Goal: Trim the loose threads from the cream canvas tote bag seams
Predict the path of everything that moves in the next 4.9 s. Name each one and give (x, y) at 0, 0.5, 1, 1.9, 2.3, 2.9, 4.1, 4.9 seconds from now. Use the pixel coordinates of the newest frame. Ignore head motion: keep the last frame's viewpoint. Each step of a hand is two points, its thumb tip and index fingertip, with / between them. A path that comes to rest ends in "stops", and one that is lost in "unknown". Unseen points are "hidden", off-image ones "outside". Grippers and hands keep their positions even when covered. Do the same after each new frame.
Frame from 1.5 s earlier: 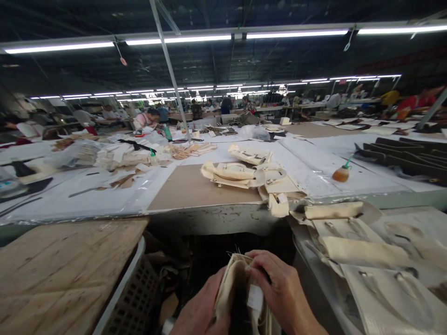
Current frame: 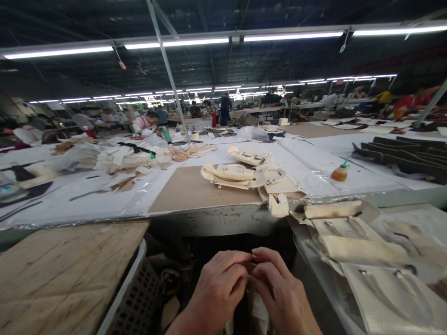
cream canvas tote bag: (249, 305) (251, 301) (254, 295) (248, 293) (248, 291) (255, 307) (258, 328) (258, 321)
left hand: (242, 271)/(249, 283) (241, 264)/(247, 276) (244, 256)/(251, 266) (243, 256)/(245, 257) (240, 255)/(244, 258) (249, 252)/(250, 261) (238, 275)/(243, 284) (237, 277)/(243, 288)
right hand: (258, 273)/(251, 277) (258, 273)/(248, 264) (261, 263)/(250, 260) (258, 263)/(256, 259) (258, 270)/(255, 255) outside (284, 302)/(276, 308) (281, 290)/(275, 298)

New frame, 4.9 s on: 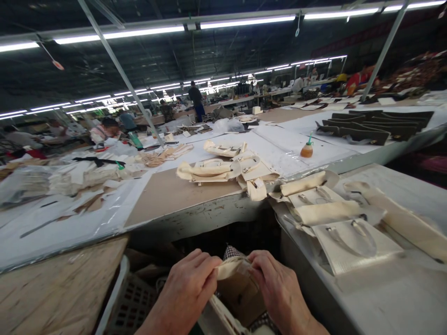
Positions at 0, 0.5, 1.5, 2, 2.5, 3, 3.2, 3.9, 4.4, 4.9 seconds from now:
left hand: (213, 268)/(221, 277) (213, 270)/(220, 277) (219, 257)/(224, 264) (220, 257)/(225, 266) (216, 262)/(222, 272) (218, 263)/(225, 272) (218, 262)/(225, 272) (219, 261)/(226, 271) (227, 262)/(229, 272) (226, 257)/(227, 269)
right hand: (257, 268)/(252, 276) (251, 268)/(252, 278) (264, 288)/(268, 295) (259, 278)/(264, 299) (248, 271)/(240, 263) (244, 268)/(244, 269) (242, 267)/(242, 272) (240, 259)/(240, 268) (237, 260)/(248, 253) (247, 271)/(250, 289)

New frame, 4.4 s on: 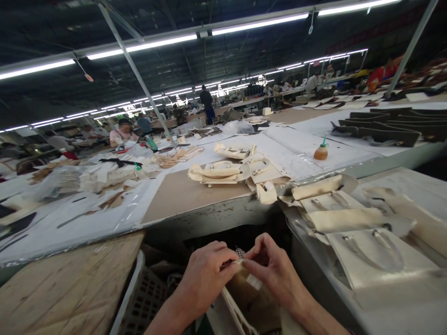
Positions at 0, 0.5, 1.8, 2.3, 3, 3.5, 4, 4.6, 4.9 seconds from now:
cream canvas tote bag: (250, 301) (248, 303) (245, 294) (248, 329) (237, 312) outside outside (261, 326) (258, 325)
left hand: (236, 264)/(238, 274) (235, 259)/(236, 271) (225, 286)/(242, 287) (217, 285)/(227, 276) (213, 307)/(214, 251) outside/(253, 282) (233, 323)/(246, 317) (226, 333)/(239, 328) (221, 333)/(235, 324)
right hand: (246, 263)/(257, 257) (256, 274)/(259, 293) unknown

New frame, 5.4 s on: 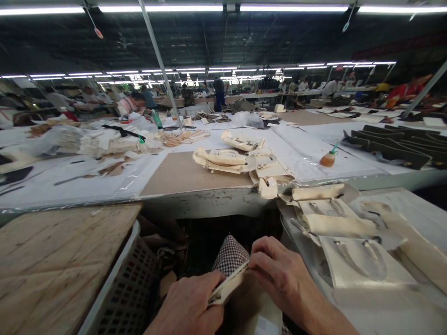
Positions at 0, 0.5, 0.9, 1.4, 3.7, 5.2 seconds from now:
cream canvas tote bag: (250, 305) (241, 316) (242, 314) (246, 313) (237, 298) (241, 302)
left hand: (211, 307)/(225, 304) (213, 312)/(228, 306) (219, 303)/(224, 305) (222, 289)/(222, 307) (227, 284)/(223, 293) (232, 266)/(233, 271)
right hand: (255, 266)/(252, 273) (255, 276)/(260, 285) (256, 268)/(262, 278) (257, 269)/(260, 279) (244, 286)/(248, 276) (255, 285)/(251, 278)

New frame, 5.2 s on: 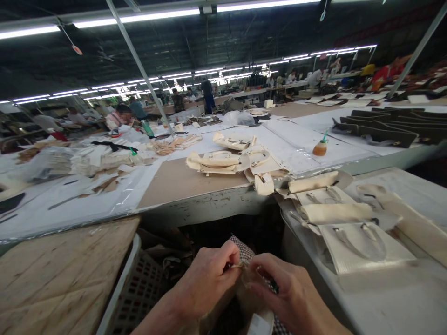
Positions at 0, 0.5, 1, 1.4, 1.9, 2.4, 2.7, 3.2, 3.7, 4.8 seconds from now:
cream canvas tote bag: (243, 303) (242, 308) (243, 312) (246, 304) (249, 298) (250, 305) (251, 311) (252, 313) (240, 323) (247, 310)
left hand: (231, 269)/(233, 274) (232, 275)/(233, 278) (233, 274)/(245, 280) (238, 266)/(246, 272) (235, 265)/(241, 275) (239, 268)/(245, 279) (241, 269)/(240, 284) (241, 274)/(245, 286) (249, 282)/(249, 279) (248, 268)/(250, 277)
right hand: (256, 284)/(251, 277) (257, 277)/(250, 283) (258, 276)/(250, 286) (259, 270)/(249, 277) (260, 266)/(255, 278) (259, 271)/(258, 284) (260, 274)/(259, 288) (260, 275)/(264, 280) (260, 277)/(269, 284) (265, 284)/(260, 286)

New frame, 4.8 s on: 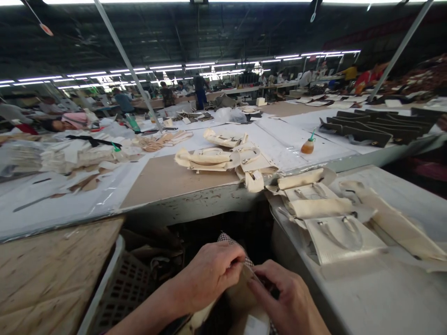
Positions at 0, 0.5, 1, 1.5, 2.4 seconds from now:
cream canvas tote bag: (234, 307) (238, 302) (227, 308) (211, 332) (227, 271)
left hand: (235, 266)/(238, 274) (239, 262)/(243, 271) (237, 267)/(246, 277) (237, 271)/(244, 269) (226, 251)/(223, 258)
right hand: (252, 280)/(247, 282) (250, 271)/(253, 284) (249, 275)/(250, 297) (245, 275)/(244, 293) (262, 240)/(263, 263)

